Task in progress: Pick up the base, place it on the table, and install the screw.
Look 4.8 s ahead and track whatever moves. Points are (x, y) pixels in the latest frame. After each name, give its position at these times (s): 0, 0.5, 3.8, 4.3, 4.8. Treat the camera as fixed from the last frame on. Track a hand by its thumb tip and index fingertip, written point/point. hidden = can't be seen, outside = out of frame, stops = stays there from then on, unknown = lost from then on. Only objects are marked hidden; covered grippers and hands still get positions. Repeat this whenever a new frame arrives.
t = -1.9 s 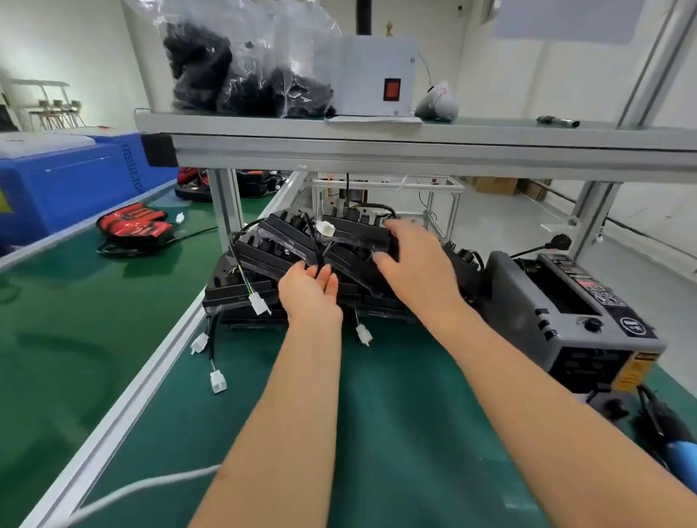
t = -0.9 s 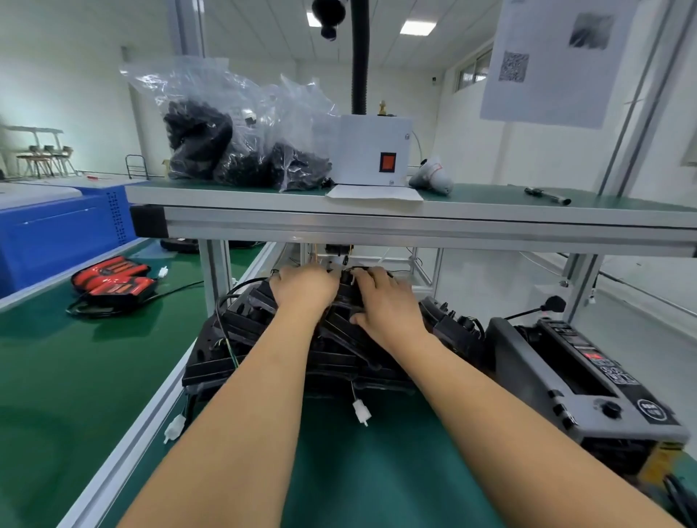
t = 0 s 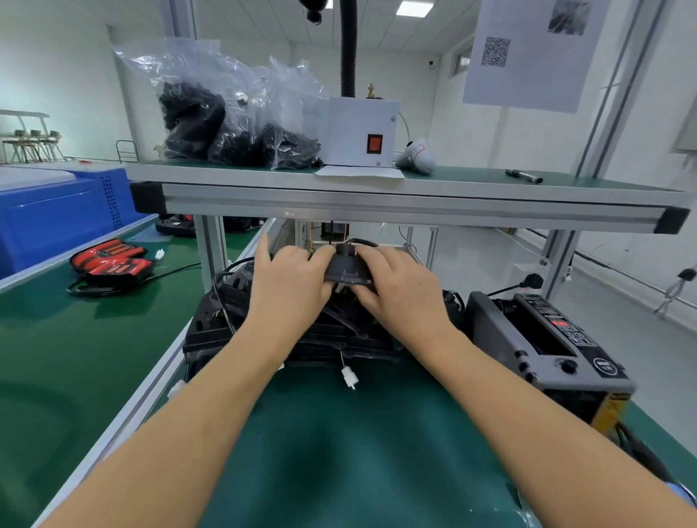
black plastic base with cable: (346, 268) (363, 401) hidden hidden outside
left hand: (326, 276)/(324, 249) (342, 424)/(341, 389) unknown
right hand: (359, 284)/(362, 251) (395, 446)/(386, 389) unknown

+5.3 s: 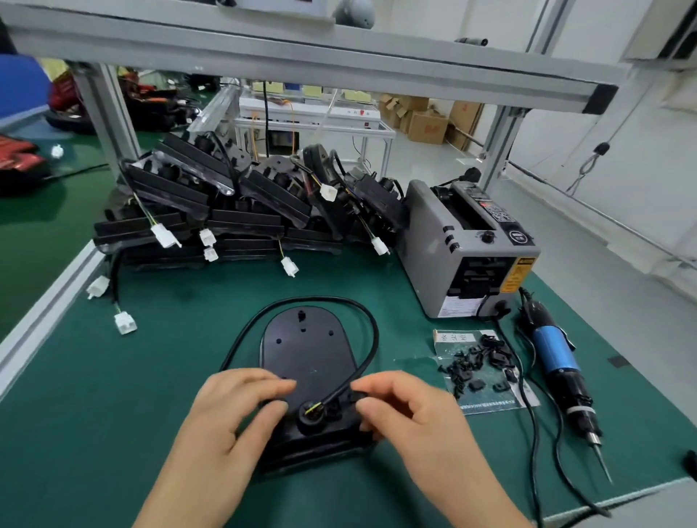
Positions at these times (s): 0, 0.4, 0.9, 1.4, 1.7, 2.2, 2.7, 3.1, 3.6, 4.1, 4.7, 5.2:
black plastic base with cable: (310, 383) (307, 376) (310, 376) (312, 374) (312, 374) (312, 373) (313, 381) (308, 377) (313, 380) (311, 384) (312, 388) (320, 394)
small black cable clamp: (357, 396) (335, 408) (348, 399) (349, 401) (355, 394) (357, 401) (355, 437) (348, 401) (339, 397) (338, 404) (337, 414) (336, 421)
left hand: (291, 399)/(302, 390) (335, 419)/(334, 417) (334, 401)/(336, 405) (344, 403)/(340, 415) (355, 399)/(356, 388) (353, 403)/(353, 404) (337, 436)/(352, 444) (333, 409)/(327, 397) (331, 412)/(331, 415) (329, 416)/(333, 419) (324, 427)/(326, 425) (332, 409)/(327, 420)
right hand: (356, 405)/(344, 390) (332, 420)/(331, 407) (352, 404)/(357, 402) (350, 410)/(343, 399) (351, 401)/(348, 389) (355, 413)/(350, 399) (359, 466)/(353, 463) (350, 408)/(354, 415) (333, 413)/(347, 415) (333, 419)/(345, 404) (341, 432)/(350, 424) (337, 430)/(345, 422)

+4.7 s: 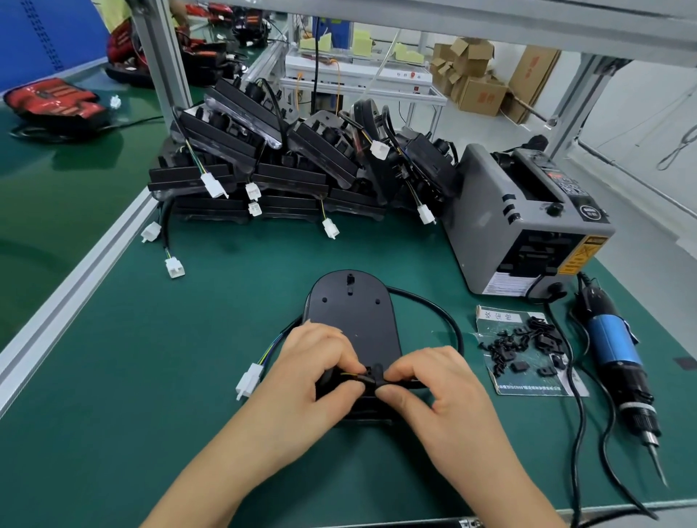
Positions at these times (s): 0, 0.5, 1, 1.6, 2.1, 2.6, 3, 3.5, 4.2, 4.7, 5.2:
black plastic base with cable: (353, 345) (360, 352) (368, 350) (366, 350) (365, 349) (361, 348) (361, 348) (361, 348) (361, 352) (356, 349) (353, 350)
small black screw: hidden hidden hidden hidden (477, 327) (380, 378) (379, 377) (381, 379) (381, 381) (382, 379) (373, 380)
left hand: (361, 385)/(363, 383) (370, 368)/(364, 379) (364, 373)/(376, 390) (367, 374)/(370, 394) (369, 375)/(372, 396) (371, 374)/(377, 392) (369, 376)/(373, 395) (372, 379)/(375, 399) (372, 382)/(374, 394) (361, 395)/(366, 379) (355, 393)/(365, 382)
right hand: (377, 392)/(387, 385) (373, 389)/(381, 383) (386, 396)/(390, 382) (472, 333)/(478, 335) (479, 328)/(475, 333) (379, 379)/(378, 386) (374, 379)/(382, 378) (377, 390)/(381, 385) (374, 386)/(382, 386) (379, 382)/(386, 389) (369, 381)/(380, 381)

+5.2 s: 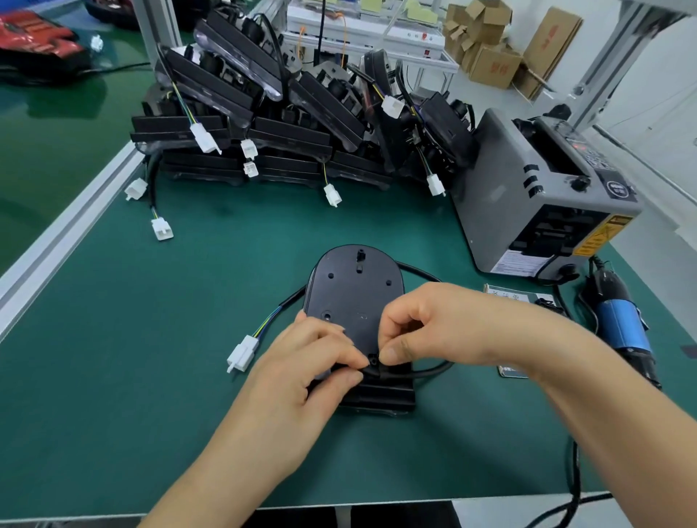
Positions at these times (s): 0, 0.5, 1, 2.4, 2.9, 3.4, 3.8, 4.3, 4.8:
blue and black electric screwdriver: (625, 331) (625, 331) (625, 331) (625, 331) (631, 347) (649, 344) outside (564, 195) (506, 197)
left hand: (357, 371)/(368, 361) (358, 373)/(366, 361) (385, 374)/(368, 370) (374, 376)/(374, 370) (371, 372)/(369, 370) (370, 373)/(368, 372) (369, 374)/(367, 372) (366, 371)/(363, 373) (365, 369)/(364, 367)
right hand: (371, 359)/(383, 359) (362, 359)/(377, 351) (362, 354)/(368, 348) (397, 314)/(406, 322) (593, 332)/(635, 316) (608, 330)/(633, 336) outside (563, 129)/(547, 138) (480, 140)/(478, 148)

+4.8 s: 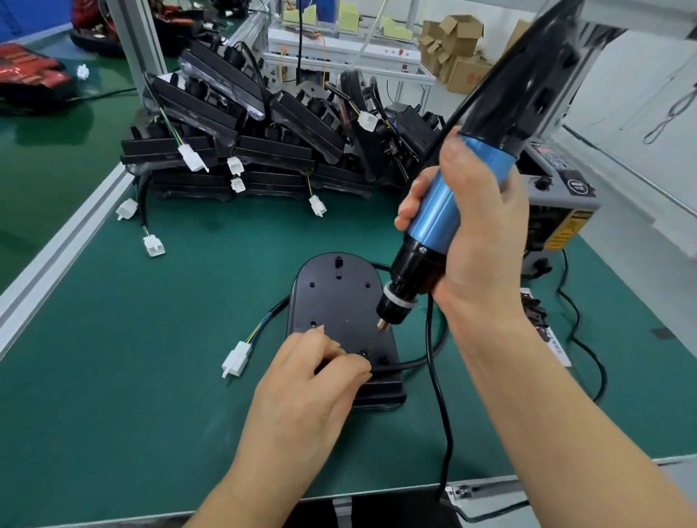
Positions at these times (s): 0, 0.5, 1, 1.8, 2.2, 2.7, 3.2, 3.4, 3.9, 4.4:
blue and black electric screwdriver: (460, 196) (446, 202) (436, 202) hidden hidden hidden hidden hidden outside (620, 311)
right hand: (436, 149)/(437, 155) (422, 151)/(429, 158) (408, 153)/(415, 160) (534, 102)/(402, 158) (507, 83)/(419, 159) (530, 101)/(403, 170) (520, 114)/(374, 169) (487, 90)/(368, 147) outside/(689, 149) (580, 263)/(587, 286)

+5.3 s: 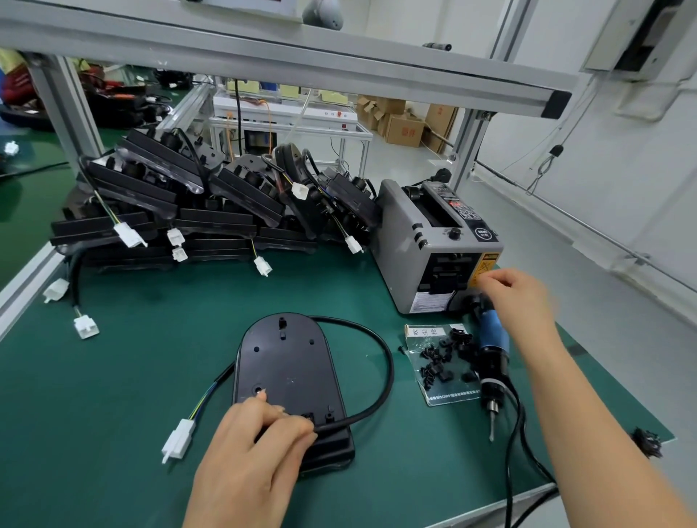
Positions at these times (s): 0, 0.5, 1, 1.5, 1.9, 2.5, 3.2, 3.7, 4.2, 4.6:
small piece of black tape: hidden (448, 272) (454, 270) (396, 301) (259, 352) (262, 389) stops
left hand: (307, 432)/(308, 428) (306, 432)/(306, 426) (307, 428)/(306, 427) (300, 428)/(308, 423) (230, 353)/(247, 351) (238, 363)/(246, 349) (247, 374)/(236, 343) (253, 371)/(239, 339) (197, 464)/(255, 395) (203, 395)/(177, 410)
right hand: (481, 279)/(473, 284) (453, 271)/(455, 278) (455, 267)/(459, 277) (395, 294)/(397, 305) (255, 345)/(266, 348) (255, 382)/(267, 387) (253, 378)/(260, 385) (253, 380)/(265, 377) (308, 393)/(289, 368) (339, 400)/(342, 363)

